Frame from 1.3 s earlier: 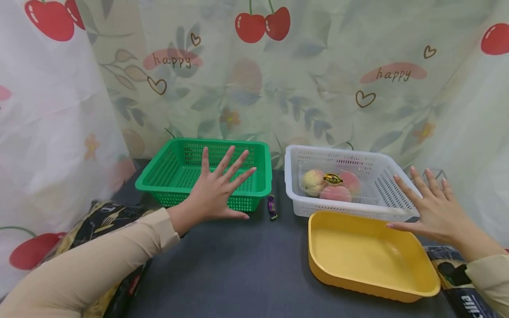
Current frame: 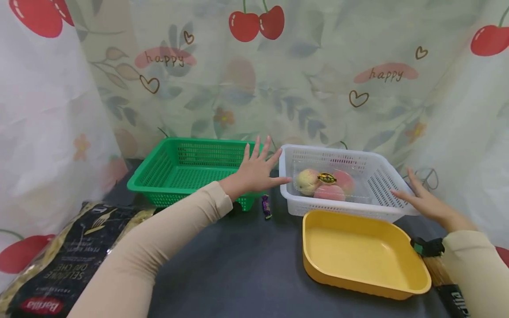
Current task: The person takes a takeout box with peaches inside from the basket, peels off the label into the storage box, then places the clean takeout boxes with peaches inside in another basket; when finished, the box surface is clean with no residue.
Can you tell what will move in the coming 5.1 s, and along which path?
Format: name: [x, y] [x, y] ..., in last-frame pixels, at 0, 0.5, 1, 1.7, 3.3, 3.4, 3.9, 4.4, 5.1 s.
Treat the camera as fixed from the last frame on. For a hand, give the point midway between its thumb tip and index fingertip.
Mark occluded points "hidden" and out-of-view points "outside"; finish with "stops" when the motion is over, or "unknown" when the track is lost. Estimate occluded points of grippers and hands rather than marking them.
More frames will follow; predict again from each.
clear plastic box of peaches: [327, 184] [327, 184] [327, 184] [328, 184] hidden [335, 182] [335, 180] [336, 182] [344, 172]
black and gold label sticker: [327, 178] [327, 178] [327, 178] [329, 178] hidden [334, 174] [334, 171] [337, 172] [343, 160]
left hand: [286, 163] [306, 161] [313, 168] [305, 174] unknown
right hand: [395, 178] [396, 189] stops

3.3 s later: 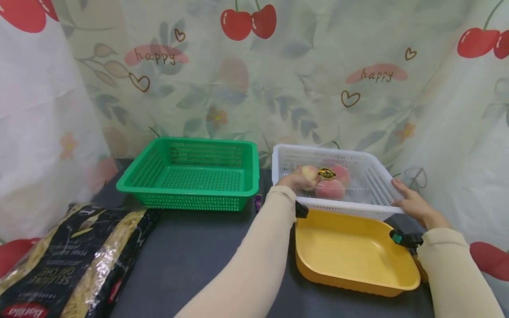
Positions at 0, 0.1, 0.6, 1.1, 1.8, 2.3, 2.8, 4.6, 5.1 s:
clear plastic box of peaches: hidden [328, 181] [328, 179] [330, 181] [338, 171] [330, 167] [310, 178] [247, 257] [244, 258]
black and gold label sticker: hidden [327, 173] [326, 170] [331, 171] [336, 158] [326, 155] [306, 166] [245, 242] [243, 246]

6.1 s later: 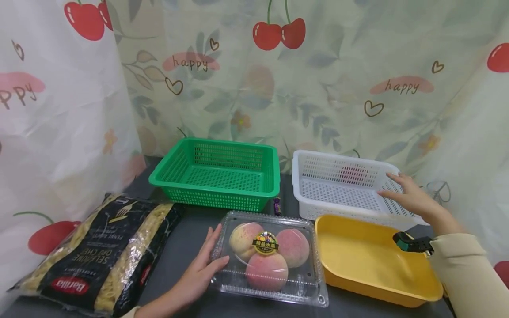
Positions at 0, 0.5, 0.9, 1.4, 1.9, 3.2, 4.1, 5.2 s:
right hand: [378, 181] [335, 188] [309, 198] [288, 216] [274, 230] [264, 232] [265, 232] [268, 230]

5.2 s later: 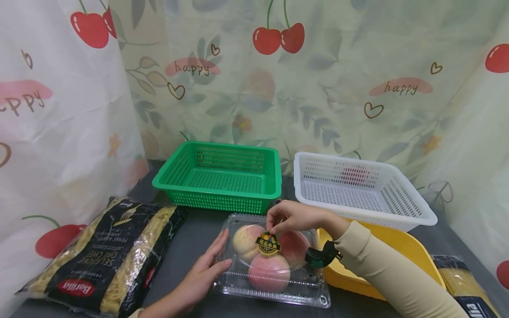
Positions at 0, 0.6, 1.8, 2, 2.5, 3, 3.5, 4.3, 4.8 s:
black and gold label sticker: [268, 245] [269, 245] [270, 244] [271, 244] [275, 230] [298, 228] [323, 228] [348, 239] [352, 244]
right hand: [270, 231] [272, 233] [276, 234] [277, 234] [281, 223] [301, 218] [321, 217] [347, 228] [353, 233]

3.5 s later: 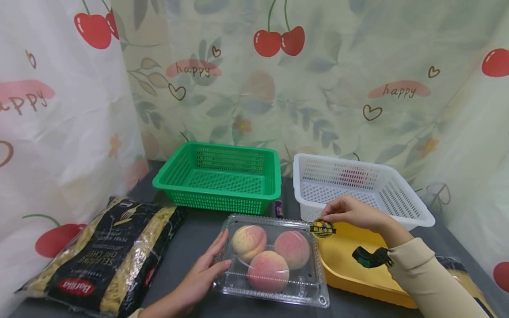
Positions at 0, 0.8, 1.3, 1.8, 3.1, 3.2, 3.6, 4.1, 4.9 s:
black and gold label sticker: [322, 229] [347, 239] [351, 245] [350, 249] [345, 251] stops
right hand: [320, 218] [346, 229] [352, 234] [353, 239] [350, 239] [350, 238] [347, 233] [337, 229] [301, 188]

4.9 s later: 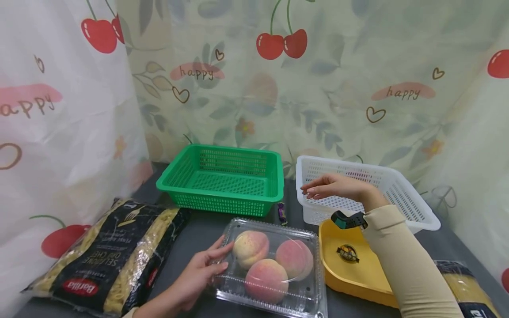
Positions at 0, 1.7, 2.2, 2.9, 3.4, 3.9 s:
clear plastic box of peaches: [269, 265] [229, 248] [225, 201] [235, 164] [234, 153] [232, 155]
left hand: [234, 248] [183, 223] [178, 188] [195, 154] [199, 143] [202, 143]
right hand: [304, 190] [272, 180] unknown

